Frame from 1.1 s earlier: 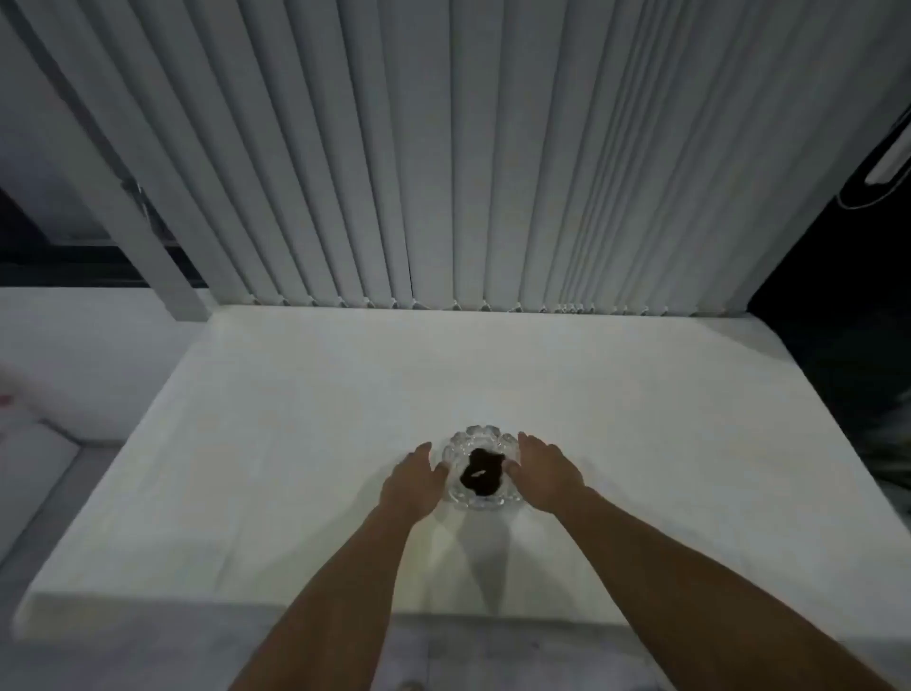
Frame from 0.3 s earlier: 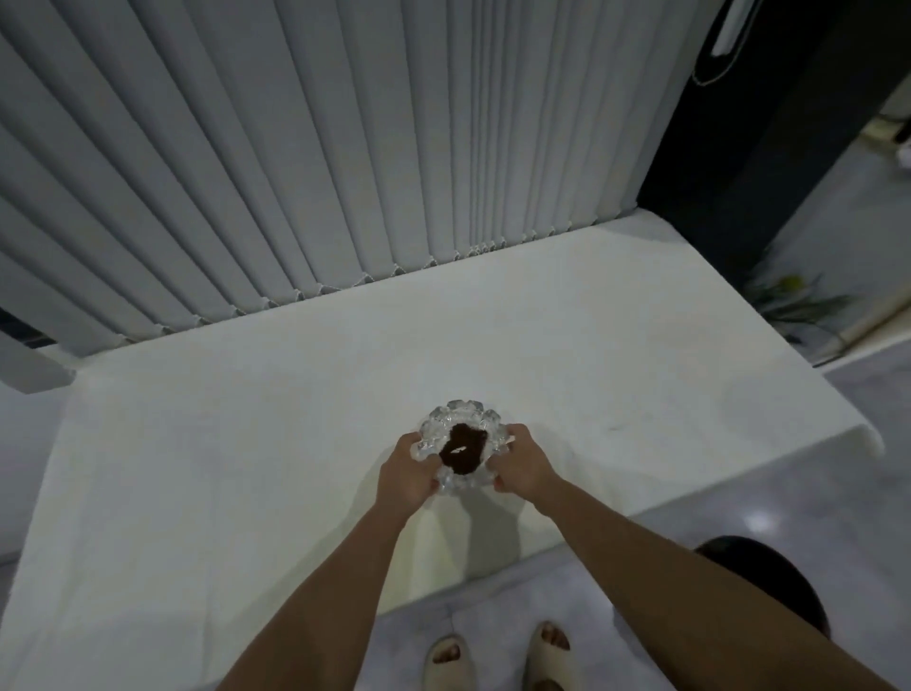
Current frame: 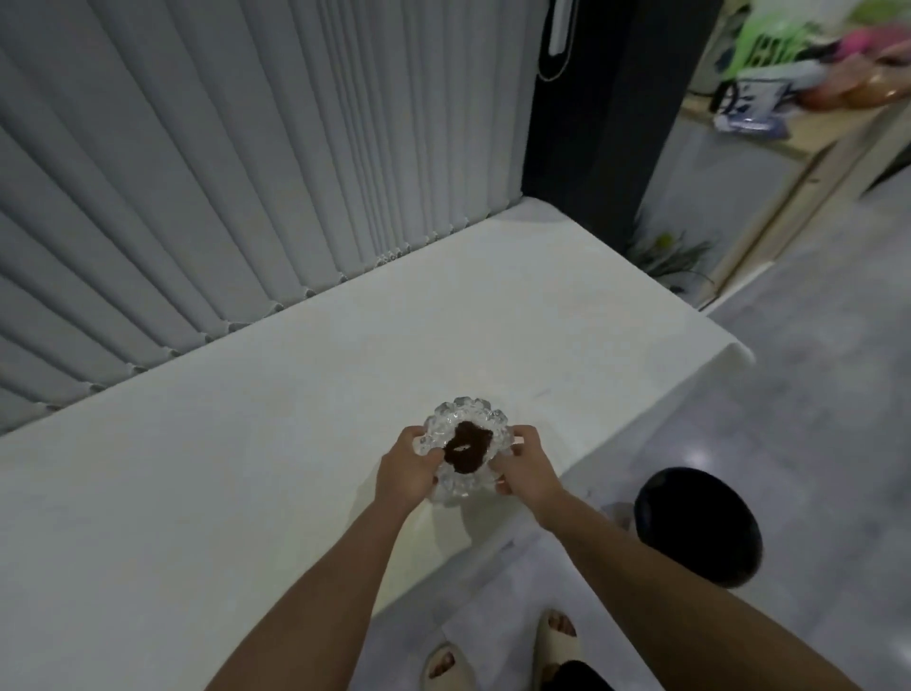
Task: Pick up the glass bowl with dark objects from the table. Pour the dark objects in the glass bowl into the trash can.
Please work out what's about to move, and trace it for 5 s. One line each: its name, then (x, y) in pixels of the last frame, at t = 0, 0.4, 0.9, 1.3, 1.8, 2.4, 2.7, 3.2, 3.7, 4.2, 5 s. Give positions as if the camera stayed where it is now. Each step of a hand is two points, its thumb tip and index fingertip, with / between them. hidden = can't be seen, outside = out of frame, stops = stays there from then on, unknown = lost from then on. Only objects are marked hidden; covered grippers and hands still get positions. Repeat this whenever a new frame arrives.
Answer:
clear scalloped glass bowl: (464, 449) (670, 479) (787, 540) (730, 520) (716, 504) (709, 513) (723, 514) (714, 524) (693, 536) (678, 544) (699, 538)
left hand: (442, 450)/(431, 434) (642, 471)/(631, 447) (759, 532)/(749, 507) (706, 519)/(702, 497) (693, 498)/(711, 488) (685, 505)/(695, 496) (695, 502)/(711, 488) (691, 506)/(710, 498) (655, 495)/(659, 473) stops
right hand: (494, 466)/(503, 438) (698, 508)/(709, 488) (816, 568)/(809, 551) (746, 541)/(756, 525) (734, 525)/(741, 505) (730, 534)/(734, 516) (746, 534)/(751, 518) (718, 547)/(728, 521) (700, 556)/(704, 535) (698, 563)/(697, 539) (716, 559)/(721, 537)

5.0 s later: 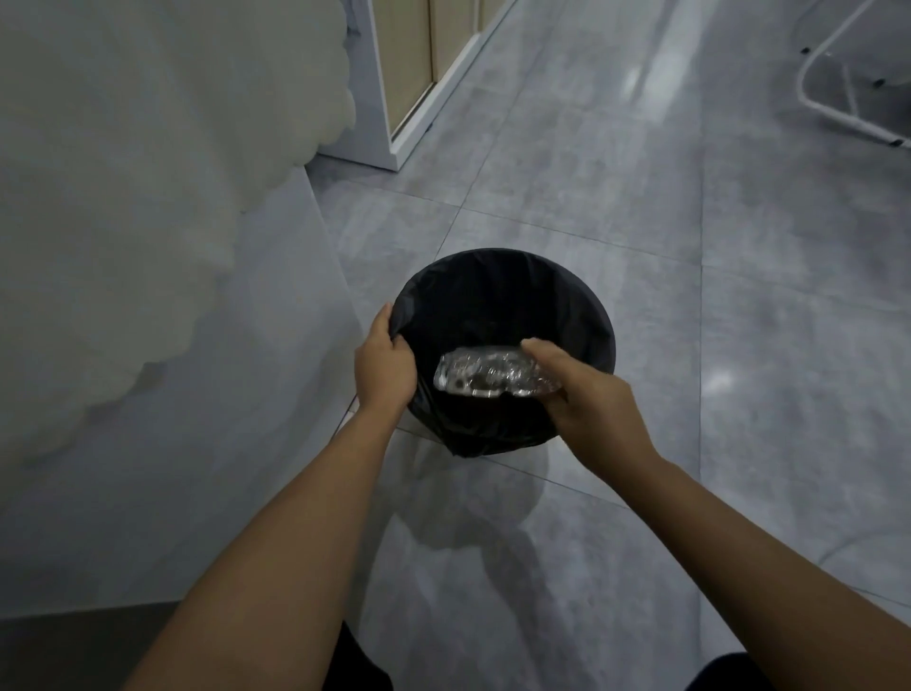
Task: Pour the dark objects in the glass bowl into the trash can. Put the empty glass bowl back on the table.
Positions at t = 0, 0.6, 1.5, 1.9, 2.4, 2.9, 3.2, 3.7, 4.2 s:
clear scalloped glass bowl: (494, 372) (510, 348) (495, 320) (491, 245) hidden hidden hidden hidden hidden
left hand: (392, 338)/(385, 301) (428, 311)/(416, 288) (456, 300)/(466, 297) (424, 193)/(430, 194) unknown
right hand: (538, 391)/(526, 344) (547, 365)/(542, 327) (535, 324)/(528, 312) (558, 254)/(548, 251) unknown

